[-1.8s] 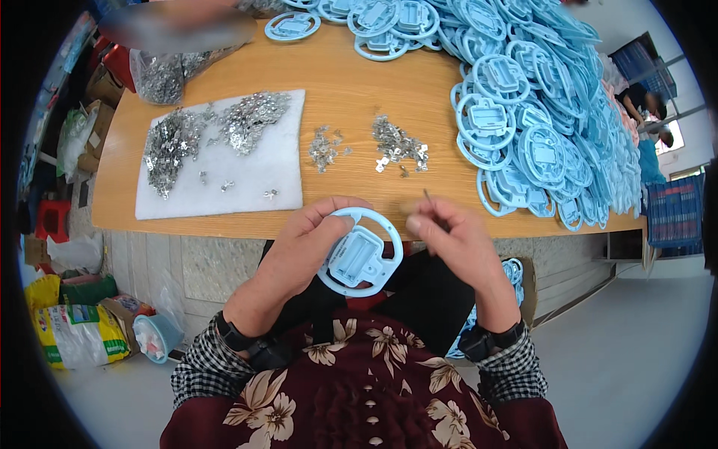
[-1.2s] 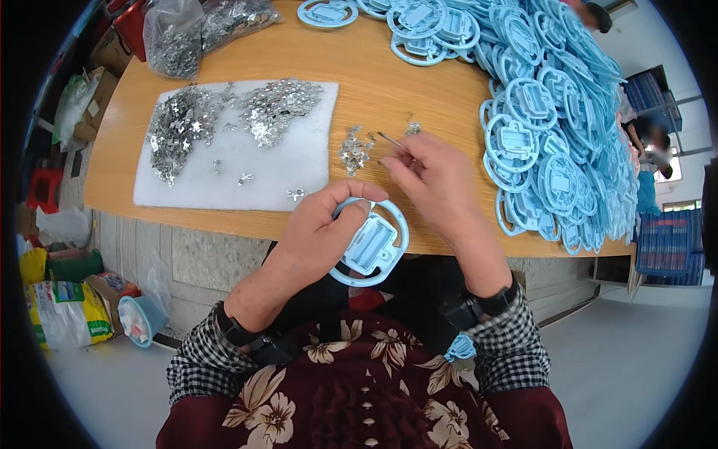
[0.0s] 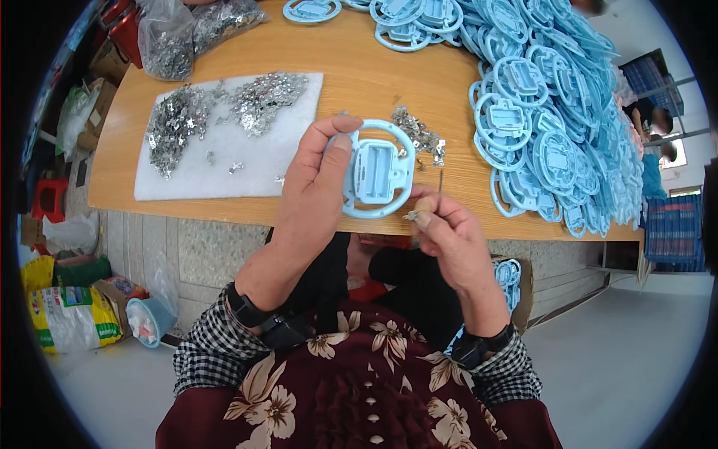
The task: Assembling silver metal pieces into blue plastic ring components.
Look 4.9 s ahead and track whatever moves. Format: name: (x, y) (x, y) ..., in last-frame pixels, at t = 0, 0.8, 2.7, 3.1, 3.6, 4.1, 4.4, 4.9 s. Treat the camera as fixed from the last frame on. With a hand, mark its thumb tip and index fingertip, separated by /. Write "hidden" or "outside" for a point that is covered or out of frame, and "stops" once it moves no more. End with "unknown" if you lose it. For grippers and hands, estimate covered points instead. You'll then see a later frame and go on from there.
light blue plastic ring component: (374, 168) (385, 222) (389, 241) (384, 262) (374, 273) (290, 261) (293, 242) (288, 245)
thin metal hand tool: (440, 191) (450, 219) (445, 207) (432, 245) (430, 232) (292, 170) (329, 149) (299, 135)
small silver metal piece: (411, 216) (420, 240) hidden hidden hidden hidden hidden hidden
small silver metal piece: (279, 180) (279, 180) (279, 180) (279, 180) (279, 180) (286, 175) (292, 160) (292, 158)
left hand: (347, 140)/(358, 127) (388, 222)/(384, 174) (385, 228)/(399, 190) (371, 232)/(396, 220) (364, 259)/(383, 228) (280, 242)/(291, 211) (265, 212)/(286, 194) (267, 213)/(290, 207)
right hand: (419, 211)/(413, 209) (430, 243)/(429, 238) (420, 215)/(405, 217) (393, 243)/(404, 233) (392, 243)/(400, 234) (295, 178)/(297, 165) (303, 166)/(313, 161) (297, 150)/(300, 139)

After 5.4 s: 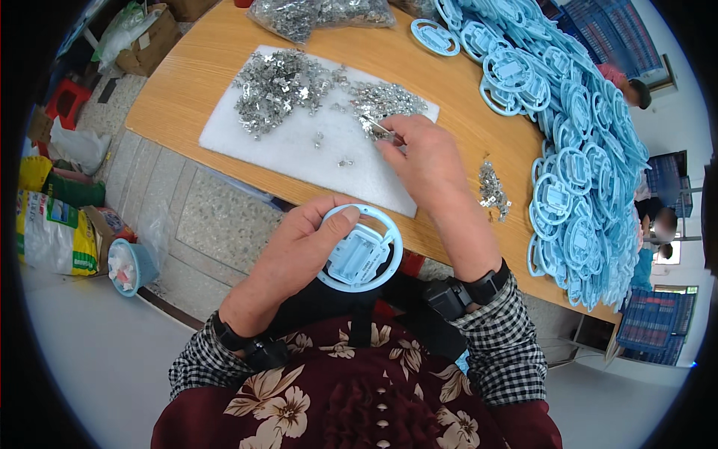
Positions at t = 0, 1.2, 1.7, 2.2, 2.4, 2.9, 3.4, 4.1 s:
light blue plastic ring component: (358, 248) (371, 255) (391, 261) (405, 250) stops
thin metal hand tool: (383, 130) (404, 211) (453, 207) (468, 236) (456, 230) (426, 241) (430, 240) (436, 239)
small silver metal piece: hidden hidden (418, 211) (436, 237) (434, 234) hidden hidden hidden
left hand: (352, 211)/(367, 215) (382, 201)/(391, 210) (407, 210)/(409, 218) (416, 205)/(418, 209) (415, 203)/(415, 206) stops
right hand: (387, 144)/(388, 131) (407, 210)/(409, 204) (427, 219)/(435, 213) (444, 244)/(449, 241) (438, 242)/(444, 237) (433, 247)/(436, 232) (460, 252)/(462, 234) (450, 261)/(444, 239)

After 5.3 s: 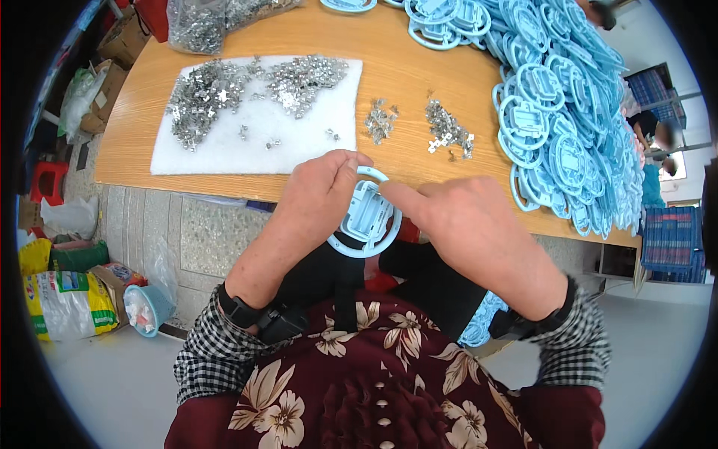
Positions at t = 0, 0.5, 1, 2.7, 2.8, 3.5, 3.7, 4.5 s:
light blue plastic ring component: (365, 212) (408, 234) (396, 217) (414, 241) (416, 242) (435, 230) (431, 223) (415, 217)
thin metal hand tool: hidden (467, 201) (451, 212) (488, 166) (491, 166) (491, 182) (496, 181) (460, 196)
small silver metal piece: hidden hidden hidden (469, 165) (471, 166) (461, 181) (464, 187) (440, 201)
left hand: (352, 161)/(359, 164) (396, 203)/(406, 186) (405, 199)/(426, 208) (422, 195)/(423, 203) (426, 194)/(426, 202) (458, 187)/(450, 194) (447, 184)/(444, 187) (428, 183)/(425, 177)
right hand: (419, 221)/(405, 200) (447, 207)/(431, 209) (428, 211)/(435, 195) (474, 174)/(480, 174) (474, 176)/(481, 177) (468, 197)/(468, 196) (470, 197)/(470, 199) (449, 213)/(456, 208)

